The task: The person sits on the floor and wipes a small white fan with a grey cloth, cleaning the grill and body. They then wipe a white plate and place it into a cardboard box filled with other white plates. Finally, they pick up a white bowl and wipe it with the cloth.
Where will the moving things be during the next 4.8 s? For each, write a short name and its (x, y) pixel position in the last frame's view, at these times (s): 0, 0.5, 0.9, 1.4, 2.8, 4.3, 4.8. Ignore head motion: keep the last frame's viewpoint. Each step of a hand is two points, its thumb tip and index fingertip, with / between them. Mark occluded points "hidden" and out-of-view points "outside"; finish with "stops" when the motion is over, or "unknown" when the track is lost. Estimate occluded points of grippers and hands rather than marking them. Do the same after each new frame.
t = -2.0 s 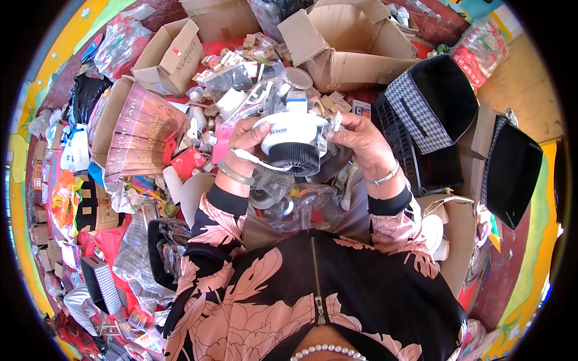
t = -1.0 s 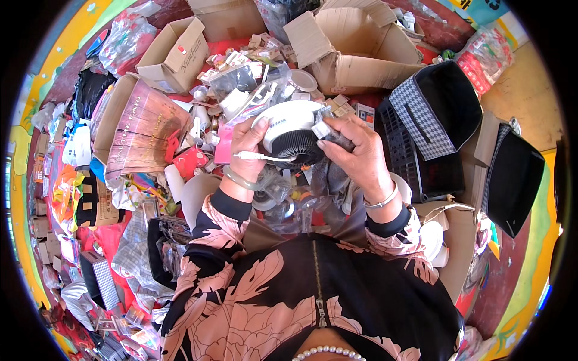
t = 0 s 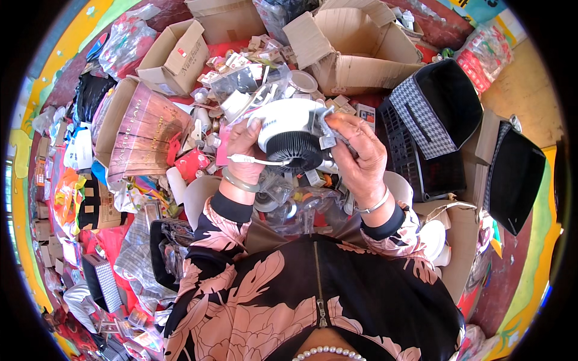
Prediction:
white round downlight with black finned back: (291, 134) (296, 134) (294, 130) (298, 133) (296, 129) (301, 164) (342, 261)
grey cloth: (331, 134) (335, 141) (360, 146) (335, 145) (327, 128) (380, 154) (385, 239)
left hand: (254, 118)/(267, 114) (263, 120)/(274, 114) (261, 116)/(271, 110) (269, 119)/(279, 115) (269, 112)/(284, 106) (282, 163)/(286, 151) (357, 278)/(367, 268)
right hand: (338, 141)/(330, 122) (340, 136)/(330, 122) (384, 122)/(379, 116) (338, 135)/(329, 123) (339, 135)/(327, 105) (423, 161)/(384, 127) (376, 225)/(359, 190)

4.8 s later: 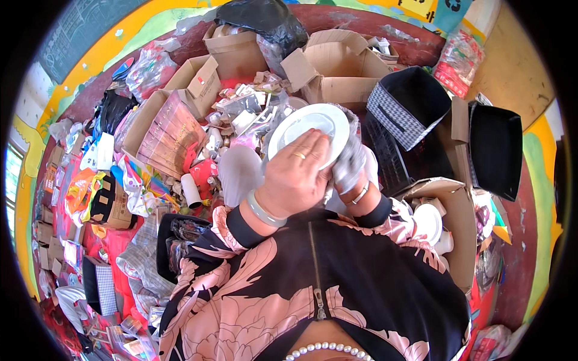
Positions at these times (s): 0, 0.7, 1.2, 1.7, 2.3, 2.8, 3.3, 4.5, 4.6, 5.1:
white round downlight with black finned back: (309, 137) (343, 150) (332, 148) (322, 155) (337, 188) (333, 199) (320, 172) (302, 152) stops
grey cloth: (350, 155) (378, 145) (368, 122) (373, 162) (345, 166) (330, 179) (384, 154) (309, 145) (312, 149) (349, 147)
left hand: (327, 161)/(326, 139) (326, 153)/(331, 142) (318, 155)/(324, 148) (308, 155)/(309, 141) (328, 186)/(334, 165) (330, 194)/(334, 178) (315, 170)/(315, 155) (268, 145)/(295, 143) (271, 143)/(296, 142) (275, 139)/(293, 136)
right hand: (336, 137)/(322, 122) (357, 137)/(344, 128) (354, 127)/(348, 117) (363, 143)/(359, 126) (337, 159)/(335, 152) (325, 175)/(318, 166) (398, 145)/(391, 138) (308, 174)/(296, 167) (317, 181)/(305, 178) (367, 144)/(356, 134)

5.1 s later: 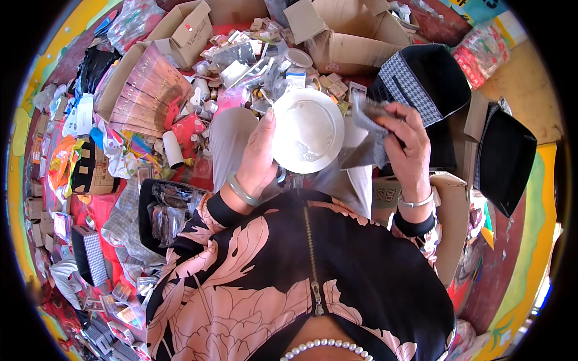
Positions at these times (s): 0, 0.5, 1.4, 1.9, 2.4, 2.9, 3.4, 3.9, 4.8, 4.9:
white round downlight with black finned back: (304, 131) (296, 131) (315, 145) (289, 126) (305, 134) (302, 132) (290, 131) (293, 126) (292, 128) (302, 135)
grey cloth: (365, 135) (324, 125) (331, 114) (368, 136) (304, 123) (328, 143) (317, 162) (332, 132) (325, 145) (328, 134)
left hand: (269, 113)/(293, 107) (258, 117)/(283, 110) (287, 135)/(304, 119) (238, 114)/(272, 106) (274, 125)/(293, 108) (255, 120)/(286, 120) (254, 114)/(275, 107) (259, 108)/(279, 99) (260, 114)/(279, 108) (275, 121)/(290, 111)
right hand: (388, 137)/(378, 122) (339, 137)/(328, 121) (343, 124)/(340, 105) (387, 126)/(386, 115) (315, 103)/(315, 88) (287, 163)/(283, 161) (314, 175)/(316, 177) (342, 115)/(331, 106) (334, 127)/(331, 121) (337, 118)/(335, 112)

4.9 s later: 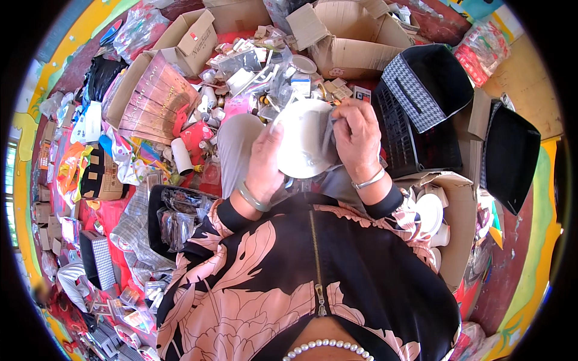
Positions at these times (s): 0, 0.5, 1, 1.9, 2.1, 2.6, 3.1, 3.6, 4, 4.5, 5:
white round downlight with black finned back: (306, 138) (281, 116) (383, 139) (473, 214) (470, 264) (422, 273) (419, 273) (436, 279) (430, 268) (430, 269) hidden
grey cloth: (331, 137) (317, 180) (382, 201) (382, 152) (357, 138) (351, 141) (351, 144) (355, 147) (359, 149) (359, 147) (308, 135)
left hand: (279, 126)/(294, 116) (232, 107)/(260, 94) (355, 92)/(375, 98) (387, 156)/(386, 156) (365, 135)/(364, 137) (358, 139)/(358, 137) (356, 143)/(354, 145) (359, 146)/(356, 151) (363, 148)/(360, 153) (362, 145)/(359, 148) (310, 132)/(314, 128)
right hand: (340, 121)/(337, 115) (334, 169)/(326, 164) (408, 166)/(398, 141) (470, 232)/(468, 223) (465, 274)/(464, 270) (420, 281)/(416, 279) (419, 280)/(416, 279) (433, 279)/(443, 275) (418, 275)/(429, 265) (428, 261)/(425, 275) (450, 195)/(451, 187)

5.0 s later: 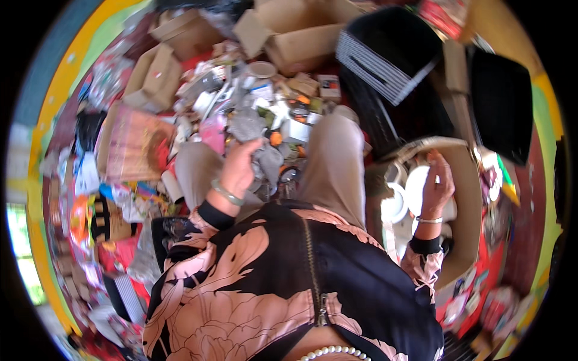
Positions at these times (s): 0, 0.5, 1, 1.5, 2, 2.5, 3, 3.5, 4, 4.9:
grey cloth: (256, 144) (262, 170) (266, 145) (281, 127) (280, 126) (306, 98) (299, 100) (265, 83) (284, 90) (268, 97)
white bowl-shaped downlight with orange tag: (205, 103) (205, 103) (205, 103) (205, 103) (206, 104) (191, 82) (193, 71) (213, 56) (250, 60) (223, 81)
left hand: (256, 141)/(260, 136) (250, 170)/(259, 166) (221, 163)/(225, 164) (204, 120)/(213, 122) (209, 115)/(209, 113) (196, 111)/(186, 96) (182, 111)/(177, 84) (181, 82)/(183, 72) (147, 92)/(150, 89) (203, 88)/(225, 84)
right hand: (432, 165)/(431, 155) (271, 167)/(265, 154) (270, 124)/(266, 126) (280, 113)/(283, 118) (280, 113)/(283, 119) (320, 70)/(303, 78) (297, 63)/(285, 62) (255, 58)/(252, 63) (276, 65)/(273, 69) (267, 90)/(255, 82)

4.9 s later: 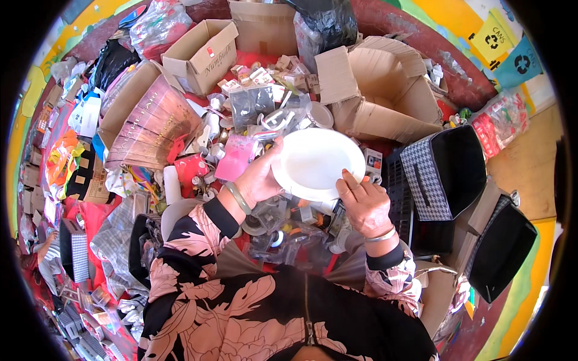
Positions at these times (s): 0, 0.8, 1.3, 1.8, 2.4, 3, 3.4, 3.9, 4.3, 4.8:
grey cloth: (350, 206) (374, 152) (309, 134) (374, 143) (296, 153) (342, 137) (300, 161) (387, 144) (372, 141) (325, 164)
white bowl-shaped downlight with orange tag: (318, 164) (319, 162) (329, 165) (306, 143) (316, 145) (333, 152) (306, 129) (306, 127) (327, 154) (316, 189)
left hand: (281, 141)/(303, 147) (295, 173)/(301, 138) (304, 181)/(301, 141) (286, 151)/(283, 117) (276, 126)/(294, 120) (293, 136)/(304, 125) (258, 114)/(273, 104) (265, 117)/(272, 103) (300, 151)/(305, 126) (314, 172)/(322, 157)
right hand: (350, 194)/(346, 181) (395, 149)/(392, 135) (311, 166)/(303, 142) (386, 142)/(395, 128) (299, 172)/(293, 159) (340, 153)/(341, 132) (316, 182)/(303, 172) (423, 144)/(414, 127) (364, 142)/(379, 118) (331, 168)/(331, 145)

